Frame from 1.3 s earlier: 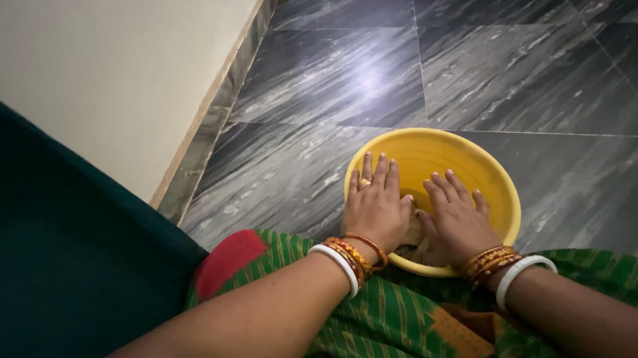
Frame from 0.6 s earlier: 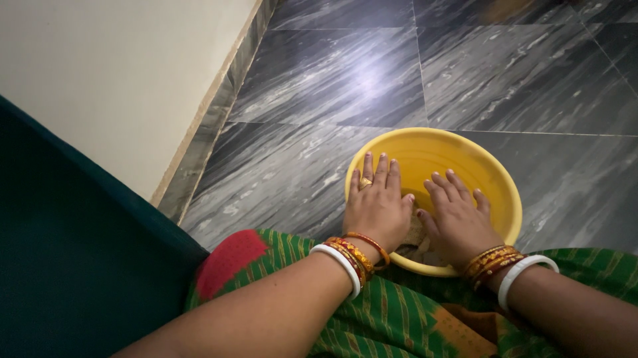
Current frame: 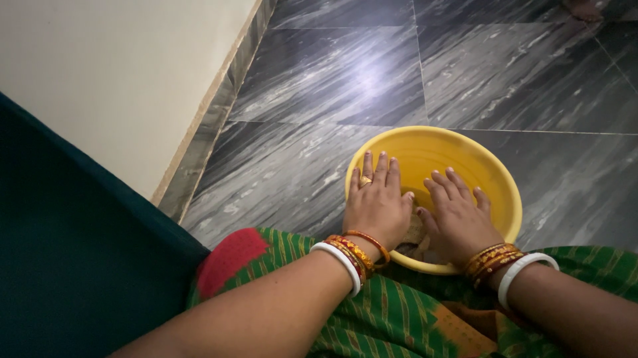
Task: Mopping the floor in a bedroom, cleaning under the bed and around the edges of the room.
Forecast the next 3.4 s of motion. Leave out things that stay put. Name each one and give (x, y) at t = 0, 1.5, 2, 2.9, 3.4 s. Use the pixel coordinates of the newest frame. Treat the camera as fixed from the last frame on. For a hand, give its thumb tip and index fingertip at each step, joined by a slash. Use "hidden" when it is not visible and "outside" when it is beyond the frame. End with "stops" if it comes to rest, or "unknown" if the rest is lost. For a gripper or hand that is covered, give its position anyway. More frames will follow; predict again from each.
grey-brown mop cloth: (416, 239) (416, 239) (416, 239) (428, 225) (402, 210)
left hand: (410, 195)/(392, 159) (412, 196)/(393, 161) (411, 199)/(393, 161) (409, 195)/(398, 158) (407, 239)/(406, 237)
right hand: (422, 213)/(429, 183) (425, 213)/(431, 184) (423, 215)/(429, 184) (391, 220)/(381, 196) (390, 217)/(389, 200)

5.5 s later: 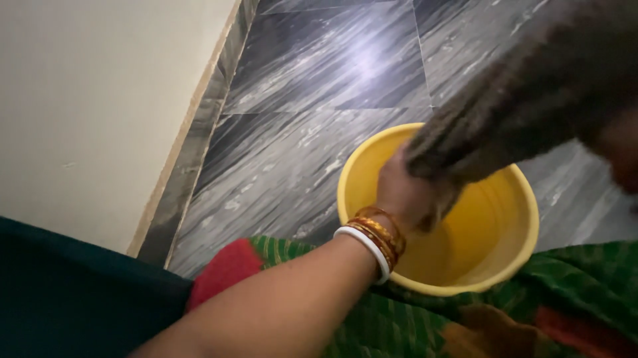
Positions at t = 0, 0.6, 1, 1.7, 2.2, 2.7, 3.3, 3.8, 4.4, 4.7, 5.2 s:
grey-brown mop cloth: (518, 104) (420, 165) (426, 174) (446, 173) (431, 160) (458, 134) (416, 175) (375, 193) (411, 189) (613, 108) hidden
left hand: (448, 171)/(433, 139) (395, 156)/(410, 153) (372, 134)/(429, 168) (426, 132)/(433, 126) (395, 110)/(403, 110) (471, 139)/(467, 105) (481, 243)/(481, 237) (464, 248)/(465, 240) (481, 253)/(480, 247) outside unknown

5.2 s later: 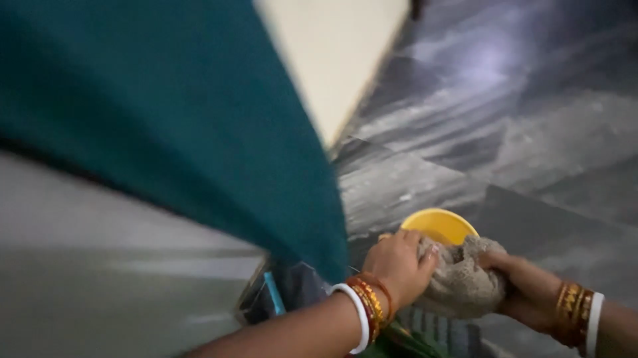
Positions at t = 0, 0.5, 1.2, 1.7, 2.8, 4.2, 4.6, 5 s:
grey-brown mop cloth: (462, 275) outside outside outside outside hidden hidden hidden
teal long-handled floor wiper: (274, 293) (274, 293) (65, 352) outside hidden hidden hidden hidden
left hand: (434, 252)/(420, 241) outside outside outside outside unknown
right hand: (477, 255)/(455, 254) (333, 308)/(350, 305) outside/(79, 344) outside outside unknown

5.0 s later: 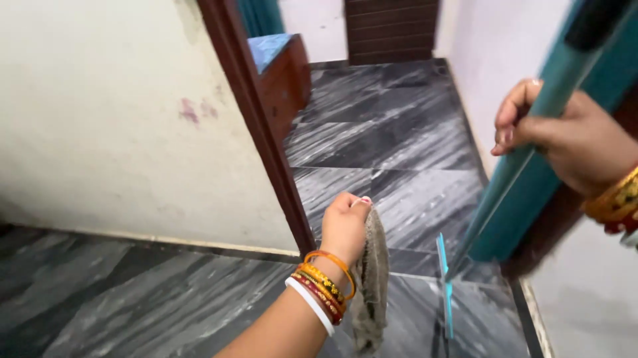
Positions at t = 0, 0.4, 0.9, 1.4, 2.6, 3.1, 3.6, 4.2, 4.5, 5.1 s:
grey-brown mop cloth: (371, 283) (370, 177) (350, 107) (347, 59) (347, 23) (348, 13) (338, 8) (329, 5) outside outside
teal long-handled floor wiper: (513, 164) (448, 116) (419, 68) (390, 28) (382, 50) (371, 53) (363, 55) (347, 30) (334, 15) (306, 22)
left hand: (366, 199)/(365, 212) (355, 127)/(354, 136) (346, 67)/(345, 74) (341, 33)/(341, 38) (345, 4)/(343, 8) outside/(339, 3) outside outside outside outside
right hand: (512, 132)/(508, 122) (441, 101)/(443, 101) (414, 54)/(418, 48) (389, 31)/(391, 26) (385, 49)/(383, 50) unknown

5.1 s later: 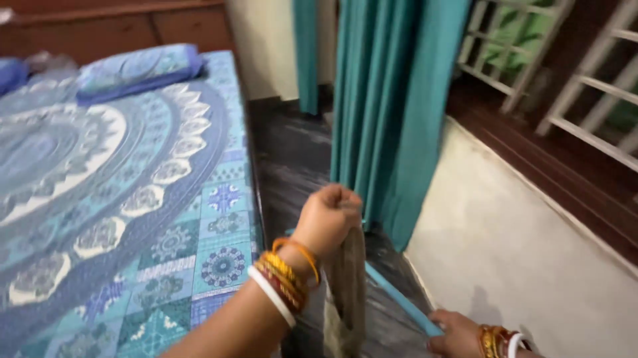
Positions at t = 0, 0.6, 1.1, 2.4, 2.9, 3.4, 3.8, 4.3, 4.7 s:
grey-brown mop cloth: (345, 290) (312, 141) (289, 90) (255, 11) outside (245, 4) (248, 2) (246, 16) (249, 19)
teal long-handled floor wiper: (409, 308) (362, 147) (333, 102) (304, 81) (290, 61) (275, 40) (263, 22) stops
left hand: (354, 211)/(356, 203) (313, 98)/(314, 93) (281, 59)/(280, 56) outside outside outside outside outside (247, 1)/(246, 1)
right hand: (429, 345)/(427, 325) (368, 168)/(370, 171) (338, 121)/(340, 123) (317, 94)/(319, 97) unknown

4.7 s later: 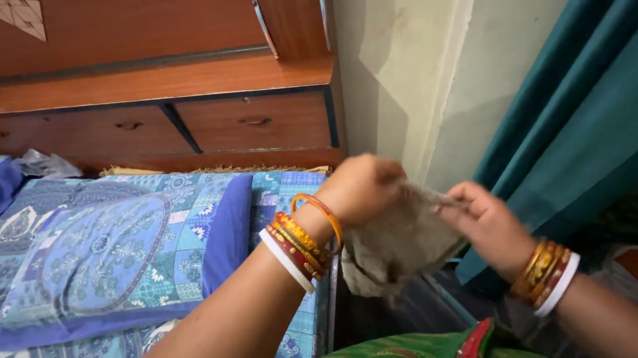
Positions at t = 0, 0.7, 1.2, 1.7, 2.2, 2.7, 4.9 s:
grey-brown mop cloth: (397, 241) (388, 237) (427, 194) (407, 284) (440, 257) (401, 189) (407, 253)
teal long-handled floor wiper: (454, 303) (454, 303) (454, 303) (454, 303) (454, 303) (454, 303) (484, 338)
left hand: (406, 198)/(402, 184) (335, 110)/(338, 115) (319, 159)/(311, 160) (385, 266)/(380, 266) (454, 223)/(449, 235) (381, 98)/(387, 109) (382, 348)/(386, 328)
right hand: (441, 213)/(436, 208) (455, 249)/(455, 238) (534, 164)/(525, 158) outside (427, 269)/(428, 256) (442, 253)/(448, 249) outside

